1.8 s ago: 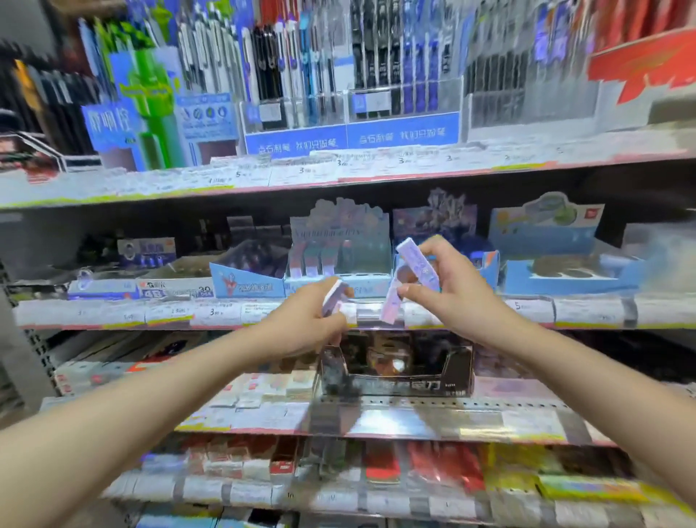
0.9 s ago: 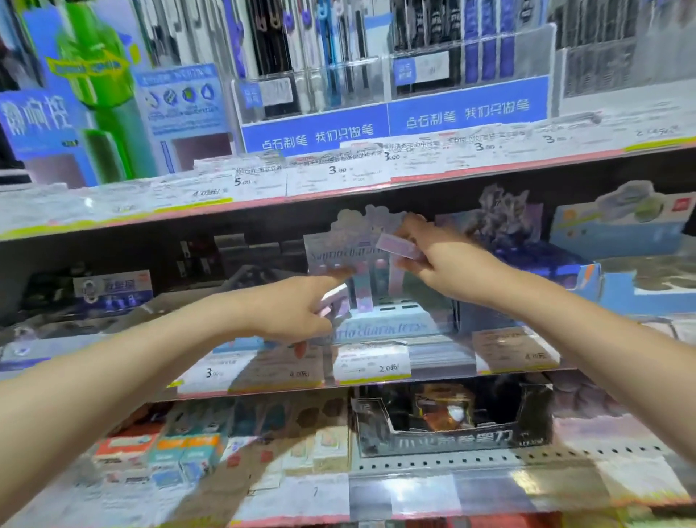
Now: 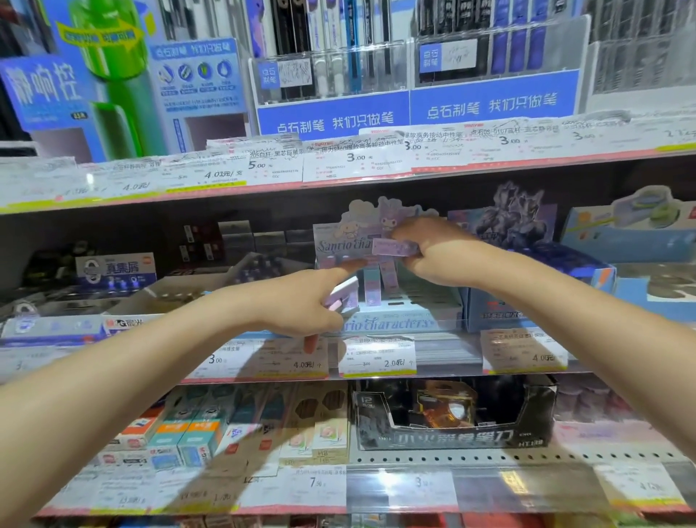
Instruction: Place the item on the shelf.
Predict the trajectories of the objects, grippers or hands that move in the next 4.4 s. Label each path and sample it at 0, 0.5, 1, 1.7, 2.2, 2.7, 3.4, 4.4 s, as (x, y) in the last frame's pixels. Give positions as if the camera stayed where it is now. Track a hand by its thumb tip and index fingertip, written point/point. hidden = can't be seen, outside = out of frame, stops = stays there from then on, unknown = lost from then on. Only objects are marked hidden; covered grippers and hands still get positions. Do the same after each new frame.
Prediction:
purple and teal stick eraser: (395, 248) (393, 253) (407, 270) (406, 260) (397, 260) (393, 274) stops
purple and teal stick eraser: (341, 291) (344, 290) (344, 261) (352, 262) (334, 286) (334, 286) (332, 283) (331, 279)
left hand: (341, 313)/(367, 261) (342, 314)/(356, 274) (390, 287)/(375, 295) (399, 277)/(380, 299) (344, 307)/(350, 287) (342, 310)/(370, 264) (337, 313)/(373, 259) (339, 307)/(366, 262)
right hand: (408, 254)/(405, 267) (416, 256)/(417, 265) (409, 299)/(402, 278) (412, 257)/(406, 237) (396, 249)/(386, 233) (401, 254)/(378, 250) (417, 251)/(381, 250) (419, 250)/(379, 252)

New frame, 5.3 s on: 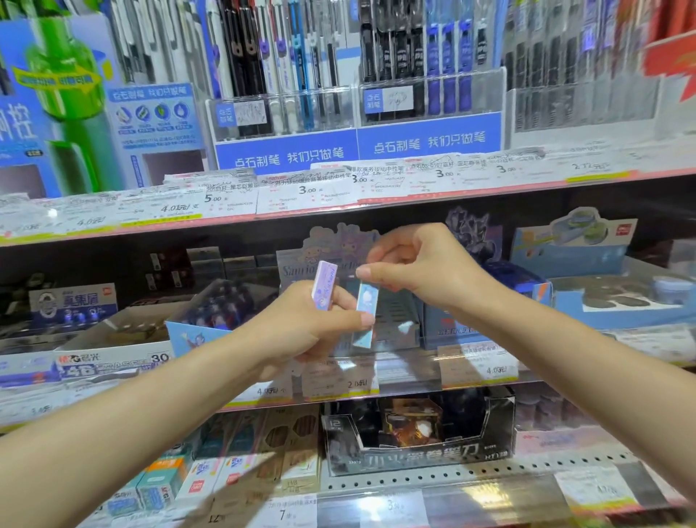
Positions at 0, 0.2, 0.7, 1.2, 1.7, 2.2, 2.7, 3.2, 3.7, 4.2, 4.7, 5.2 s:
light blue stick eraser: (365, 315) (363, 297) (357, 285) (355, 298) (354, 302) (353, 307) hidden hidden hidden hidden hidden hidden
purple and teal stick eraser: (323, 284) (318, 281) (313, 299) (310, 304) (312, 294) (338, 287) (350, 294) (354, 290) (353, 299) stops
pink and teal stick eraser: hidden hidden hidden hidden hidden (269, 292) hidden hidden hidden hidden (328, 320) (342, 317)
left hand: (373, 320)/(358, 326) (369, 309)/(353, 317) (293, 306)/(320, 295) (292, 311)/(324, 300) (300, 312)/(325, 326) (324, 293)/(319, 296) (323, 282)/(332, 268) (273, 315)/(330, 282) (275, 311)/(332, 280) (296, 310)/(307, 282) (339, 352)/(355, 313) (338, 316)/(348, 332)
right hand: (353, 274)/(367, 264) (351, 278)/(355, 262) (353, 278)/(359, 259) (364, 270)/(352, 283) (337, 293)/(312, 263) (364, 282)/(363, 278) (350, 298)/(320, 262) (351, 288)/(349, 261) (345, 272)/(358, 285) (339, 274)/(334, 273) (334, 317)/(324, 303) (366, 300)/(358, 293)

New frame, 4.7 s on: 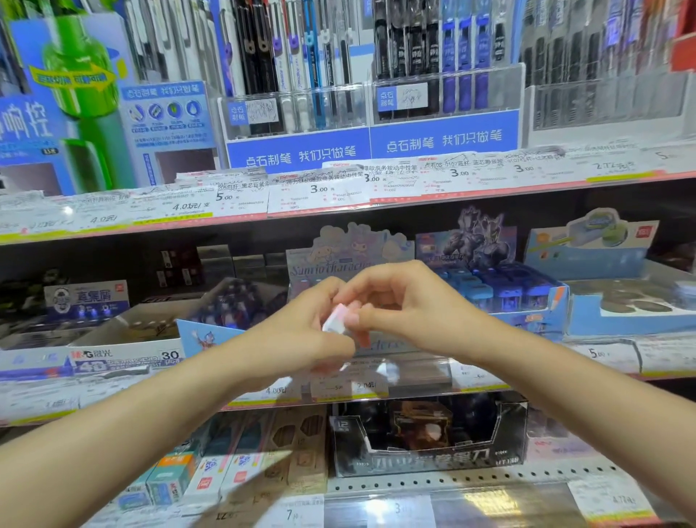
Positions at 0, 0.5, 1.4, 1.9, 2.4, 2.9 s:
pink and teal stick eraser: (338, 321) (352, 318) (384, 287) (387, 293) (387, 301) (388, 304)
left hand: (349, 354)/(365, 314) (348, 317)/(358, 333) (331, 354)/(360, 284) (324, 352)/(358, 286) stops
right hand: (344, 318)/(334, 304) (376, 301)/(369, 294) (383, 277)/(370, 256) (384, 284)/(373, 263) (387, 297)/(380, 277) (390, 269)/(392, 286)

